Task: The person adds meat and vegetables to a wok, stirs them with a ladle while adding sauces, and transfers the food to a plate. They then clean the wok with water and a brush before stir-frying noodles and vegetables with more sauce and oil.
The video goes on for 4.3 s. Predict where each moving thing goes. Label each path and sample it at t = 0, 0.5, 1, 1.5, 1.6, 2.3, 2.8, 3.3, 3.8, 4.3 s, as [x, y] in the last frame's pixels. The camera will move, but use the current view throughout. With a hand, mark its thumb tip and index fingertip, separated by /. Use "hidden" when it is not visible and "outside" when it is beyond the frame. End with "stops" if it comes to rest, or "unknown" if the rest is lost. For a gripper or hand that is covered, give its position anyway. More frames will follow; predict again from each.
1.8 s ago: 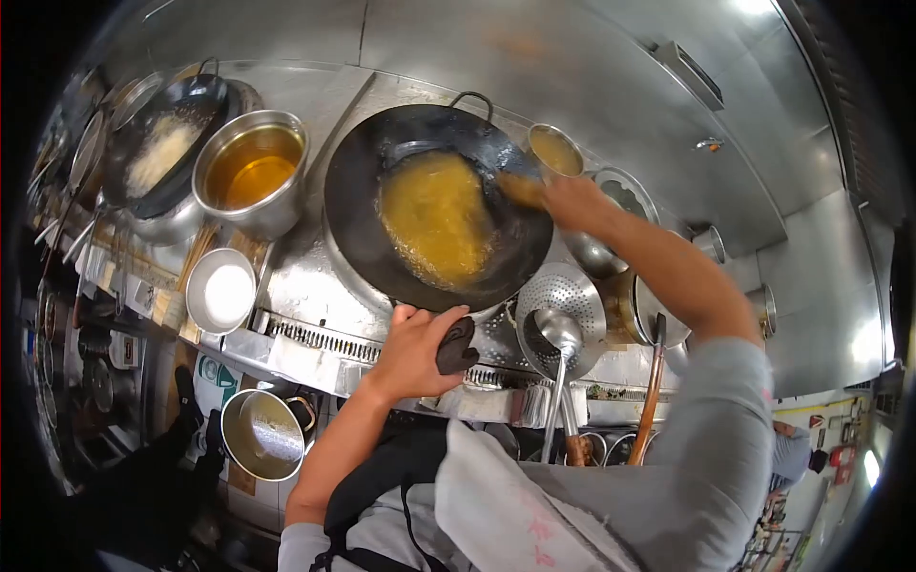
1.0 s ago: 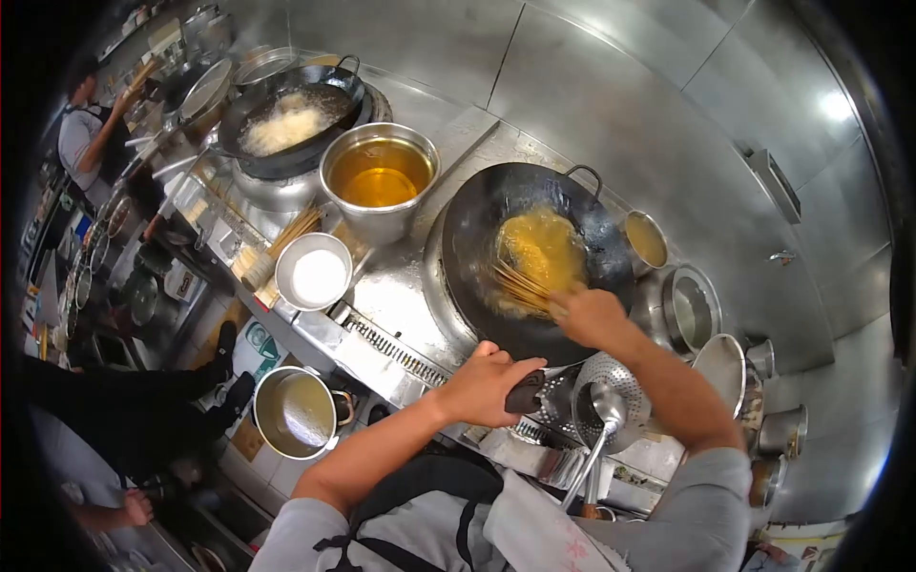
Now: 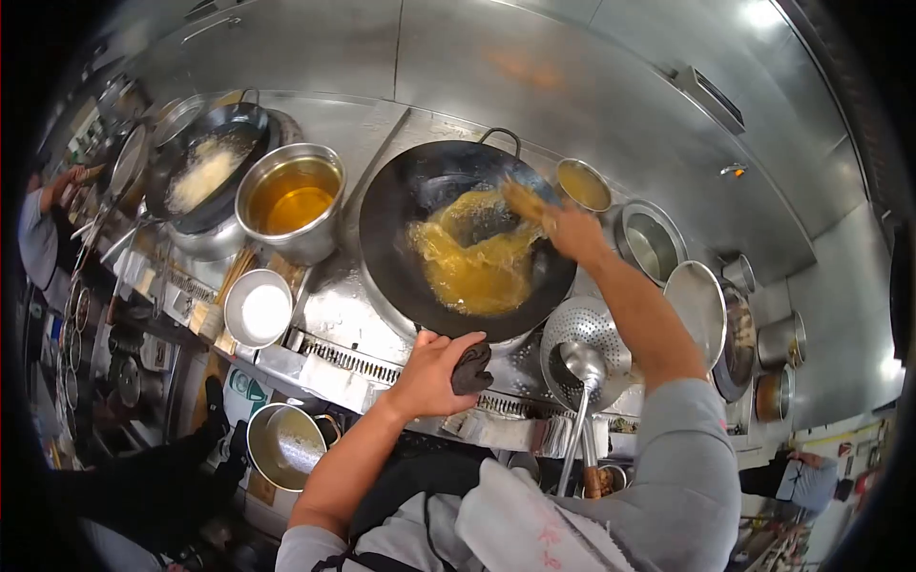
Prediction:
black wok: [468, 240] [476, 242] [473, 243] [489, 246] [486, 240] [485, 255] [451, 270] [460, 263] [457, 266] [484, 278]
bamboo wok brush: [532, 209] [460, 307] [650, 331] [526, 411] [514, 431] [520, 431] [550, 433] [526, 440] [533, 432] [483, 374]
dark folded cloth: [471, 369] [468, 370] [472, 371] [413, 370] [425, 356] [434, 381] [383, 398] [384, 402] [373, 398] [405, 442]
left hand: [473, 393]/[482, 336] [472, 392]/[481, 336] [474, 389]/[476, 340] [411, 336]/[423, 350] [428, 318]/[436, 334] [439, 354]/[441, 354] [390, 373]/[391, 371] [395, 388]/[394, 383] [384, 388]/[383, 375] [424, 447]/[405, 412]
right hand: [532, 223]/[531, 207] [497, 323]/[490, 300] [622, 386]/[651, 359] [514, 462]/[544, 433] [506, 465]/[528, 436] [509, 473]/[530, 445] [533, 480]/[555, 452] [524, 498]/[544, 456] [530, 484]/[547, 443] [486, 422]/[499, 379]

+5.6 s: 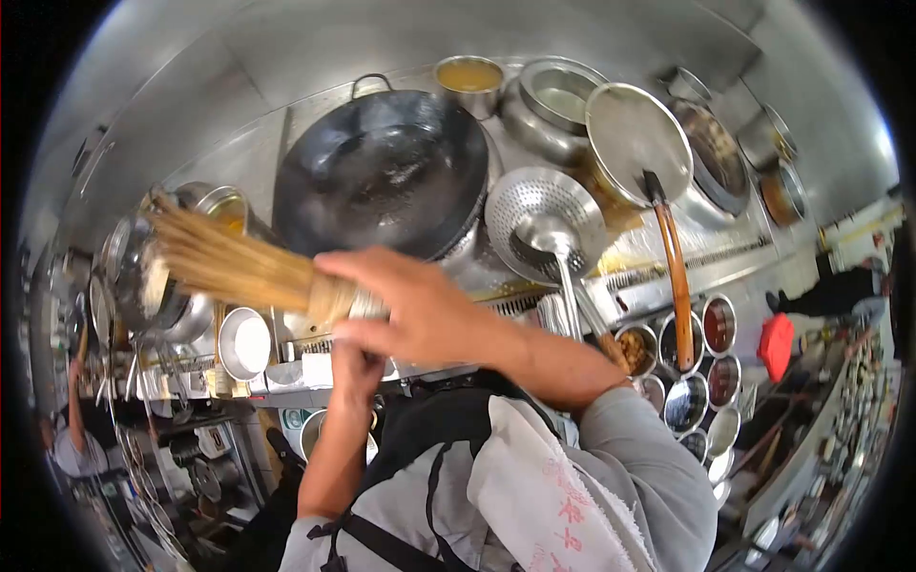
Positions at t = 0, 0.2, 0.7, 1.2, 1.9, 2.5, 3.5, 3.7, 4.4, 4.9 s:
bamboo wok brush: [265, 275] [425, 144] [423, 134] [409, 143] [363, 179] [368, 94] [303, 326] stops
dark folded cloth: [376, 332] [380, 324] [400, 303] [399, 303] [391, 302] [382, 348] [319, 402] [327, 351] [433, 314] [429, 326]
steel ladle with wooden handle: [568, 293] [568, 293] [568, 293] [568, 293] [568, 293] [568, 293] [568, 293] [568, 305] [399, 172] [246, 259]
left hand: [362, 319]/[370, 300] [404, 342]/[371, 289] [411, 325]/[390, 267] [413, 323]/[386, 269] [407, 324]/[382, 269] [402, 364]/[372, 324] [319, 405]/[317, 368] [340, 369]/[328, 309] [434, 335]/[418, 283] [439, 345]/[415, 298]
right hand: [357, 325]/[339, 252] [439, 144]/[442, 135] [434, 139]/[442, 135] [424, 148]/[433, 138] [383, 189]/[391, 177] [384, 121]/[390, 90] [451, 409]/[432, 406] [532, 386]/[544, 354] [418, 298]/[417, 259] [261, 301]/[261, 287]

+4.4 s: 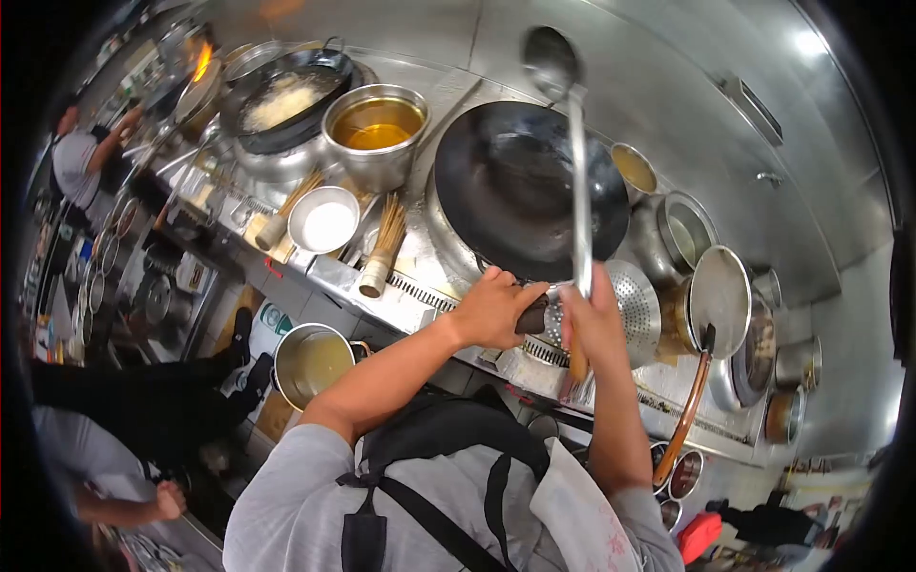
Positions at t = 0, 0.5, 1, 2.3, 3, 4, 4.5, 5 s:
dark folded cloth: [534, 315] [519, 321] [529, 295] [391, 447] [358, 453] [435, 401] [533, 291] [524, 302]
steel ladle with wooden handle: [580, 200] [415, 157] [540, 174] [589, 416] [589, 416] [589, 416] [610, 393] [599, 270]
handful of sliced red onion: hidden hidden hidden [579, 474] [598, 483] [525, 200] stops
left hand: [519, 331]/[544, 284] [513, 341]/[528, 293] [519, 316]/[541, 274] [401, 444]/[403, 424] [361, 463]/[349, 449] [430, 420]/[436, 380] [516, 316]/[538, 269] [515, 326]/[532, 280]
right hand: [562, 291]/[571, 265] [429, 195]/[431, 186] [551, 245]/[546, 225] [595, 497]/[602, 488] [608, 491]/[611, 486] [562, 263]/[579, 229] [566, 469]/[589, 450] [642, 353]/[642, 314]

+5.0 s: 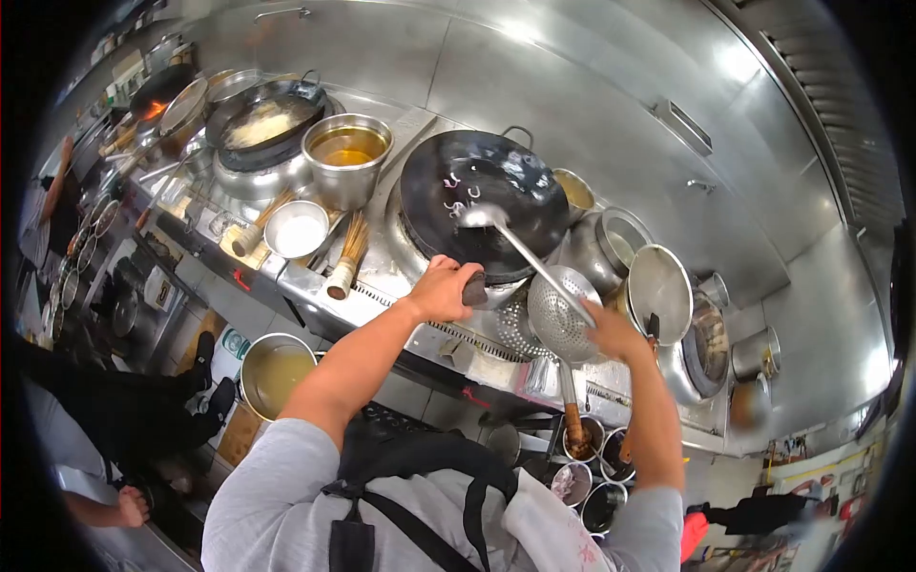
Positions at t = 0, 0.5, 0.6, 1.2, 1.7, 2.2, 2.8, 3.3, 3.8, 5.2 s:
dark folded cloth: [474, 287] [475, 281] [473, 280] [472, 285] [470, 297] [424, 338] stops
steel ladle with wooden handle: [540, 266] [482, 243] [485, 257] [497, 284] [496, 264] [528, 258] [524, 238] [530, 250] [491, 267] [492, 246]
left hand: [468, 310]/[480, 269] [469, 301]/[482, 260] [468, 300]/[481, 258] [466, 301]/[482, 263] [461, 315]/[475, 277] [459, 323]/[470, 286] [457, 313]/[468, 270] [459, 310]/[469, 264] [408, 386]/[409, 357] unknown
right hand: [586, 330]/[581, 297] [499, 313]/[505, 287] [513, 323]/[515, 300] [517, 338]/[518, 313] [503, 316]/[510, 293] [517, 311]/[529, 294] [505, 288]/[522, 273] [522, 307]/[532, 289] [511, 336]/[519, 306] [364, 463]/[364, 455]

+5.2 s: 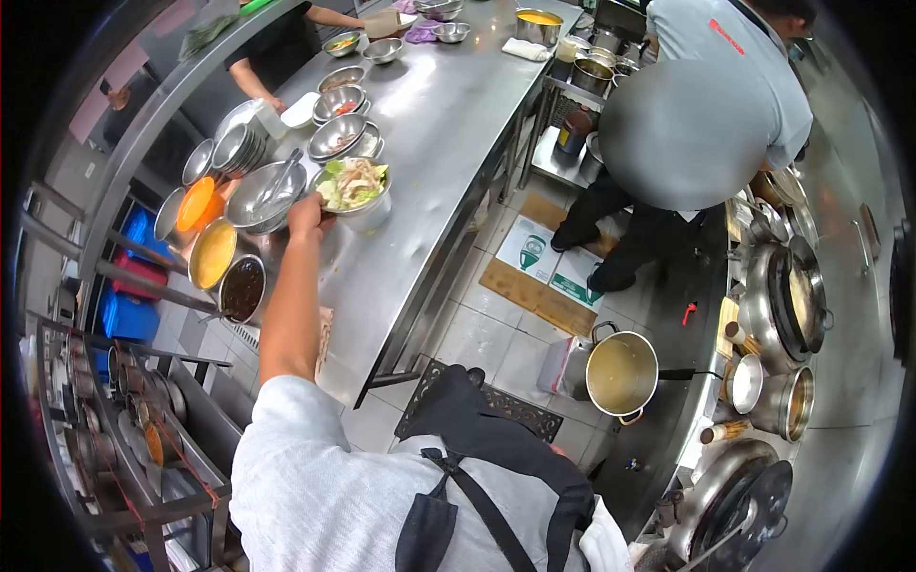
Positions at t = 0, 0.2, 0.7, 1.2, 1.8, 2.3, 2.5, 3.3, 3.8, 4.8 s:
steel ladle with wooden handle: [724, 541] [723, 543] [703, 551] outside outside [698, 565] [677, 561] [677, 556] outside outside
small steel bowl: [352, 193] [347, 178] [615, 252] [763, 529] [812, 534] [784, 477] [729, 433] [459, 165] hidden hidden
noodles and cabbage: [351, 183] [345, 177] [584, 209] [764, 486] [733, 513] stops
left hand: [322, 196]/[326, 195] [319, 198]/[323, 199] [575, 258]/[584, 249] [779, 521]/[781, 514] [809, 531]/[813, 529] [777, 461]/[771, 461] [708, 424]/[701, 426] [465, 177]/[462, 179] [731, 501]/[746, 496] [706, 531]/[723, 530]
right hand: [539, 450]/[542, 446] [556, 454]/[559, 447] [663, 568]/[674, 567] outside outside [650, 567]/[662, 568] [626, 557]/[635, 557] [628, 557]/[638, 557] outside outside

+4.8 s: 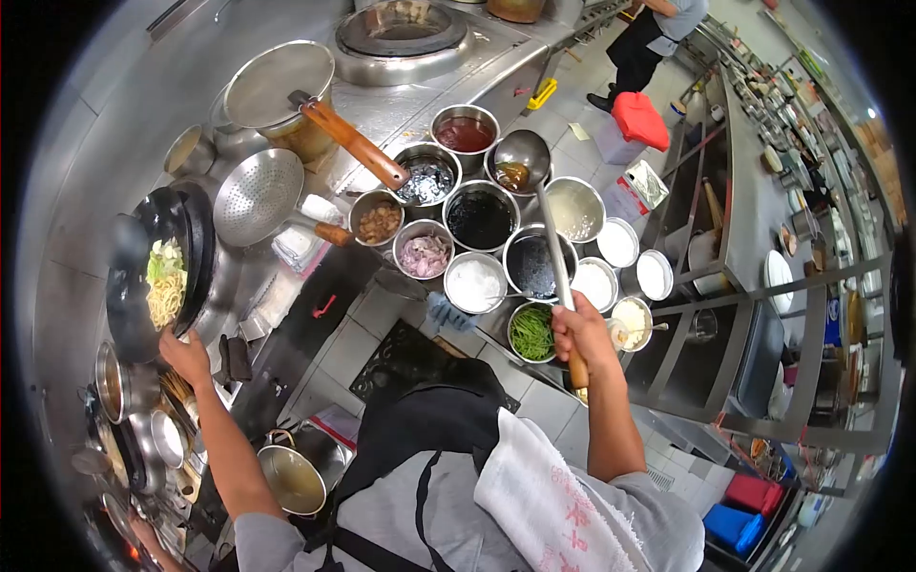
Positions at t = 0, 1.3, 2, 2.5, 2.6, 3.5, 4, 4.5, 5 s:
dark folded cloth: [233, 359] [236, 344] [318, 356] [318, 378] [299, 380] [179, 326] [202, 352] [205, 344] [198, 345]
steel ladle with wooden handle: [552, 243] [301, 198] [495, 305] [496, 251] [441, 220] [244, 186] [451, 243] [458, 248] [457, 186]
left hand: [187, 330]/[168, 325] [235, 352]/[221, 338] [303, 350]/[338, 338] [305, 368]/[330, 362] [283, 373]/[307, 365] [158, 315]/[171, 311] [183, 339]/[188, 333] [187, 334]/[192, 323] [181, 335]/[186, 324]
right hand: [556, 310]/[556, 291] [306, 326]/[328, 285] [481, 399]/[499, 370] [507, 370]/[511, 334] [473, 357]/[474, 316] [261, 304]/[273, 262] [449, 331]/[463, 303] [477, 336]/[481, 307] [469, 275]/[468, 250]

